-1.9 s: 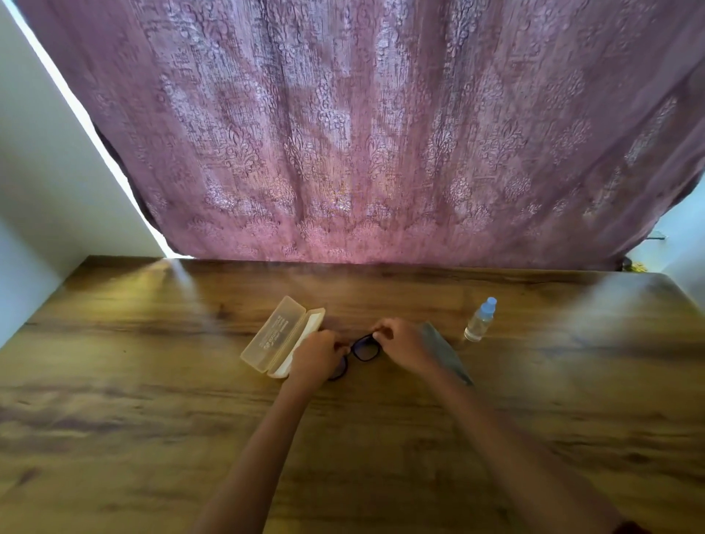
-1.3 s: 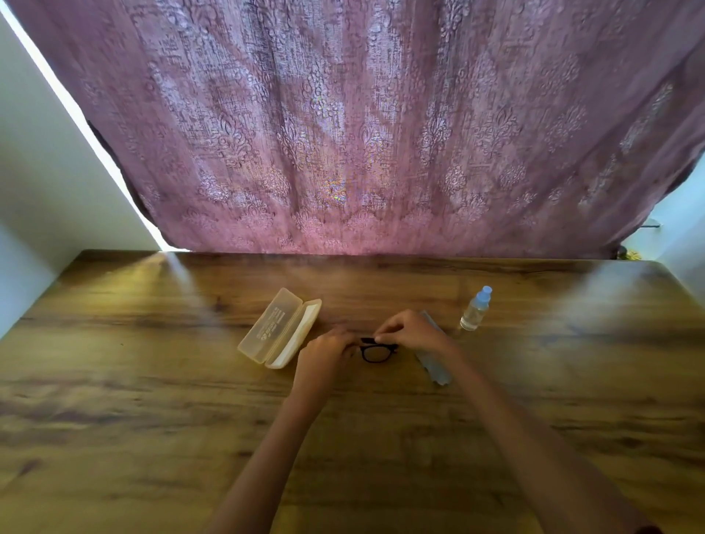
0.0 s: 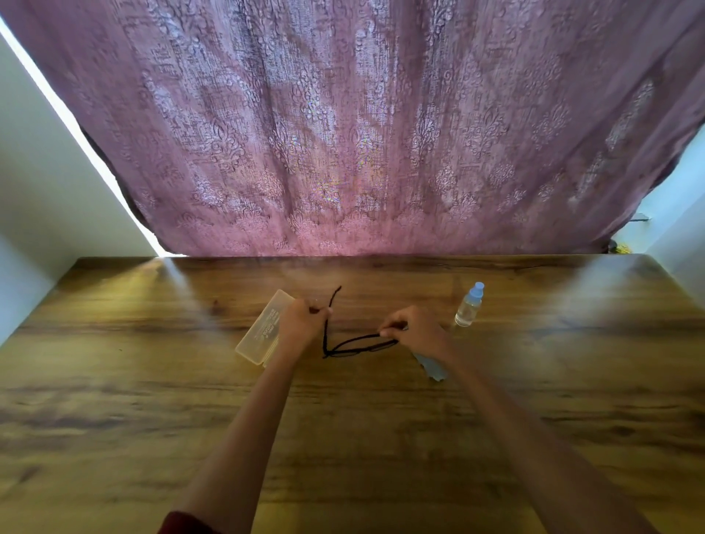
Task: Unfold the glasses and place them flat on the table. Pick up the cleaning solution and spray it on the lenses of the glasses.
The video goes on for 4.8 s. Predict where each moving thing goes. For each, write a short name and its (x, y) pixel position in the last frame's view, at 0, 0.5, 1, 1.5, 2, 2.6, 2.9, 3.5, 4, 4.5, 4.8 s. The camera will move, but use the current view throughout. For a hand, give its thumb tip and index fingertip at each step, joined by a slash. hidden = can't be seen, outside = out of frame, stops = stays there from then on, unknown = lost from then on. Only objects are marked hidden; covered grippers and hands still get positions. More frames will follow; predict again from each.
black-framed glasses: (359, 349) (374, 336) (380, 326) (382, 291) (382, 293) (383, 296) (378, 299) (382, 300) (382, 299) (376, 301) (375, 301)
small clear spray bottle with blue cap: (469, 305) (469, 305) (469, 305) (470, 304) (471, 302) (442, 306) (396, 316) (382, 315) (379, 323) (412, 310) (421, 304)
left hand: (328, 306)/(325, 314) (323, 302)/(327, 301) (342, 335)/(347, 322) (342, 310)/(341, 301) (338, 311)/(340, 304) (331, 310)/(336, 299) (333, 315)/(339, 302) (335, 315)/(342, 301) (334, 316)/(340, 299) (327, 319)/(332, 303) (326, 318)/(332, 304)
right hand: (380, 333)/(376, 331) (403, 304)/(400, 306) (411, 298)/(408, 305) (455, 279)/(457, 276) (463, 296)/(479, 282) (432, 306)/(436, 283) (375, 320)/(381, 290) (367, 329)/(365, 290) (361, 336)/(360, 296) (395, 322)/(398, 275) (410, 315)/(405, 276)

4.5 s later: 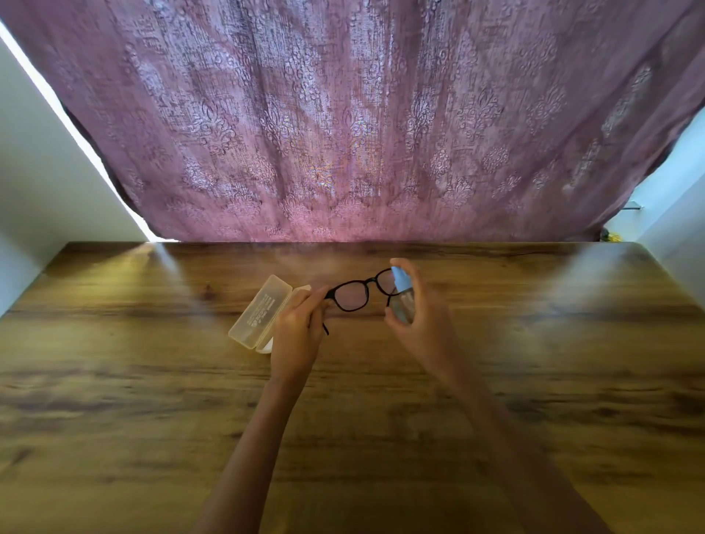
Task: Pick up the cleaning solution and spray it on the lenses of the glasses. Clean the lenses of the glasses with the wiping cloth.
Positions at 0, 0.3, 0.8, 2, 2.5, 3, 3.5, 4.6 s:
small clear spray bottle with blue cap: (404, 294) (413, 289) (408, 292) (472, 297) (476, 312) stops
grey wiping cloth: (401, 315) (401, 315) (401, 315) (401, 315) (401, 315) (401, 315) (409, 329) (359, 297)
right hand: (387, 306)/(391, 259) (402, 300)/(398, 260) (390, 300)/(394, 263) (462, 294)/(477, 275) (460, 311)/(491, 287) (413, 312)/(413, 301) (408, 318)/(407, 320) (362, 300)/(360, 289)

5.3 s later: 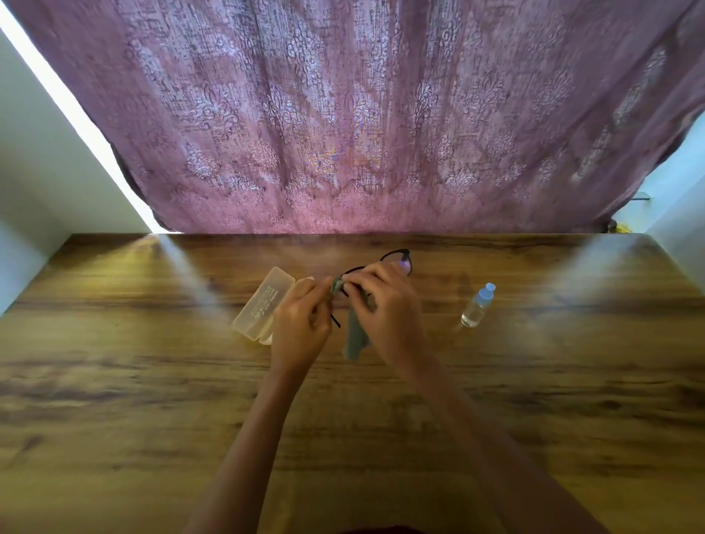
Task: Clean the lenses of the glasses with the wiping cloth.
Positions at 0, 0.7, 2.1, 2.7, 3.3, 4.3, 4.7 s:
grey wiping cloth: (356, 327) (360, 317) (347, 294) (362, 331) (357, 316) (347, 289) (363, 289)
right hand: (351, 284)/(351, 277) (366, 275)/(365, 268) (359, 298)/(359, 286) (358, 297)/(356, 285) (369, 286)/(370, 275) (354, 290)/(353, 283) (367, 292)/(369, 283)

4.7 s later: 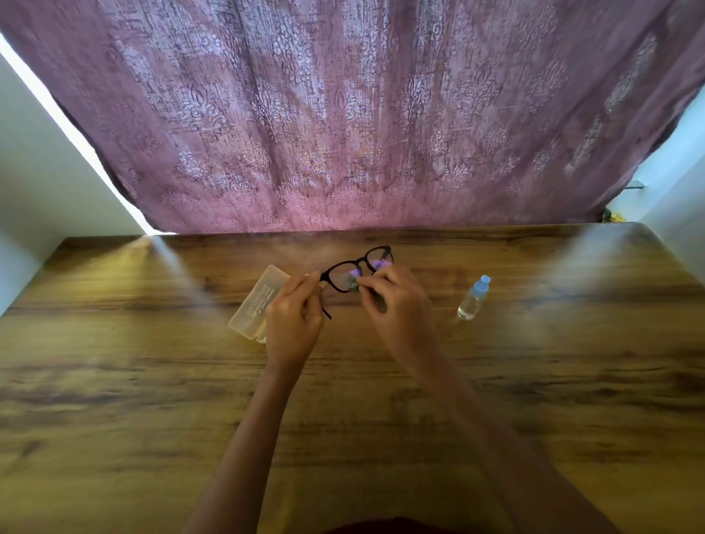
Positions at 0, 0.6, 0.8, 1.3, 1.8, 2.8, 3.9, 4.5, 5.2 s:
black-framed glasses: (361, 264) (361, 266) (364, 264) (361, 269) (360, 267) (359, 284) (357, 278) (361, 283) (360, 285)
grey wiping cloth: (354, 284) (353, 280) (347, 325) (349, 314) (393, 287) (404, 289) (381, 274) (369, 284) (369, 314)
left hand: (313, 289)/(319, 273) (314, 290)/(317, 274) (317, 292)/(324, 275) (316, 293)/(321, 276) (311, 292)/(313, 276) (355, 277)/(361, 285) (354, 273)/(361, 285) (356, 273)/(365, 283) (356, 281)/(362, 292)
right hand: (361, 288)/(363, 279) (360, 284)/(361, 276) (349, 289)/(349, 280) (360, 277)/(359, 267) (399, 255)/(400, 246) (387, 277)/(392, 263) (387, 276)/(388, 261) (376, 286)/(377, 272) (381, 274)/(383, 262)

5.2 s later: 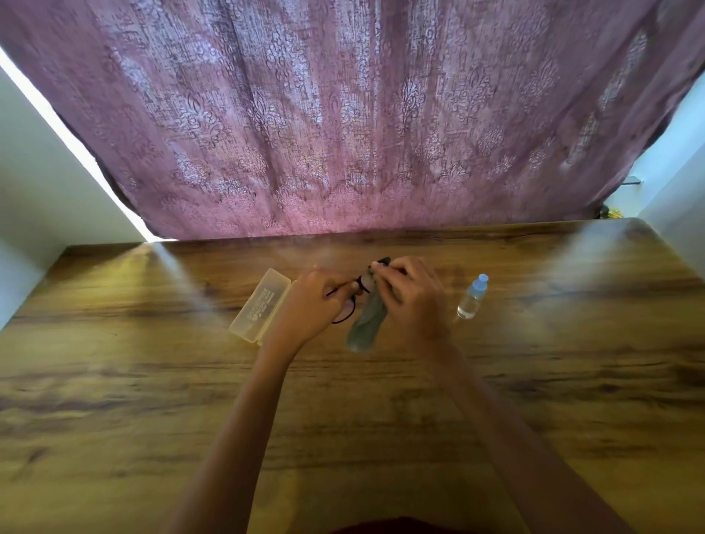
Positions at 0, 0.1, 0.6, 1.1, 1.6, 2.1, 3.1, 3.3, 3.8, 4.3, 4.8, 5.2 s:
grey wiping cloth: (368, 315) (382, 309) (380, 314) (354, 285) (354, 292) (354, 294) (355, 290) (372, 312) (370, 313) (353, 332) (361, 315) (353, 292)
left hand: (354, 282)/(361, 293) (350, 280)/(357, 290) (353, 282)/(360, 290) (352, 284)/(357, 297) (348, 287)/(355, 298) (348, 286)/(351, 299) (345, 280)/(351, 291) (345, 278)/(351, 288) (340, 278)/(345, 290) (339, 275)/(344, 288) (341, 282)/(351, 292) (340, 274)/(342, 287)
right hand: (379, 275)/(380, 263) (388, 273)/(389, 259) (383, 275)/(384, 266) (367, 286)/(366, 277) (365, 287)/(364, 280) (368, 293)/(367, 283) (369, 290)/(369, 279) (381, 277)/(381, 266) (376, 278)/(377, 266) (360, 295)/(360, 283) (367, 283)/(365, 270) (363, 293)/(364, 283)

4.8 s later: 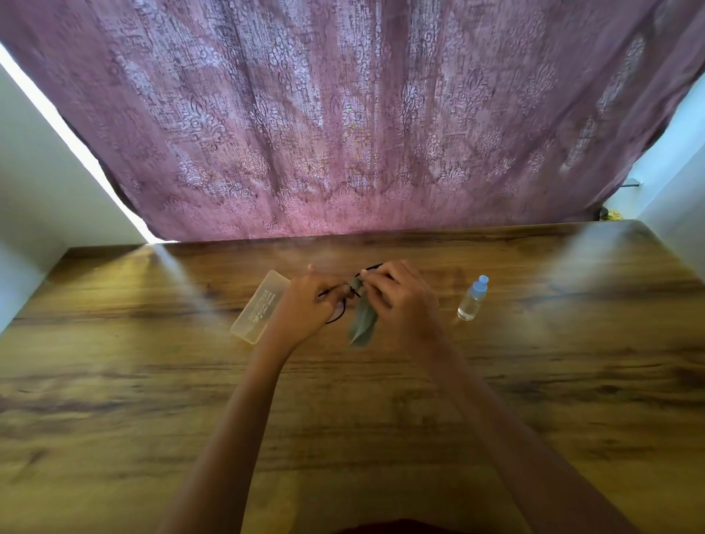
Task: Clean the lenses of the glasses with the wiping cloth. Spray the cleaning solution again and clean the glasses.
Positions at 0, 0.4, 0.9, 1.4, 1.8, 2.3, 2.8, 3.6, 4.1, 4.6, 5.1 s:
black-framed glasses: (349, 287) (347, 283) (349, 286) (344, 281) (344, 279) (346, 291) (362, 292) (362, 282) (372, 290) (378, 281) (379, 276)
small clear spray bottle with blue cap: (473, 298) (473, 298) (473, 298) (473, 298) (473, 298) (473, 298) (473, 298) (473, 298) (474, 296) (419, 302) (378, 297)
grey wiping cloth: (362, 316) (354, 293) (362, 285) (403, 281) (401, 333) (404, 334) (404, 334) (404, 334) (404, 334) (404, 334) hidden
left hand: (342, 283)/(352, 293) (341, 275)/(344, 288) (344, 281)/(352, 289) (340, 278)/(345, 288) (338, 277)/(346, 284) (339, 290)/(352, 291) (344, 285)/(341, 283) (332, 285)/(331, 280) (337, 292)/(335, 290) (334, 287)/(334, 289) (329, 282)/(333, 279)
right hand: (368, 284)/(366, 271) (364, 294)/(365, 284) (370, 287)/(371, 276) (401, 277)/(403, 265) (403, 318)/(402, 316) (391, 250)/(378, 254) (348, 264)/(351, 267) (453, 293)/(462, 277) (459, 298)/(477, 272) (402, 316)/(410, 278) (370, 312)/(366, 262)

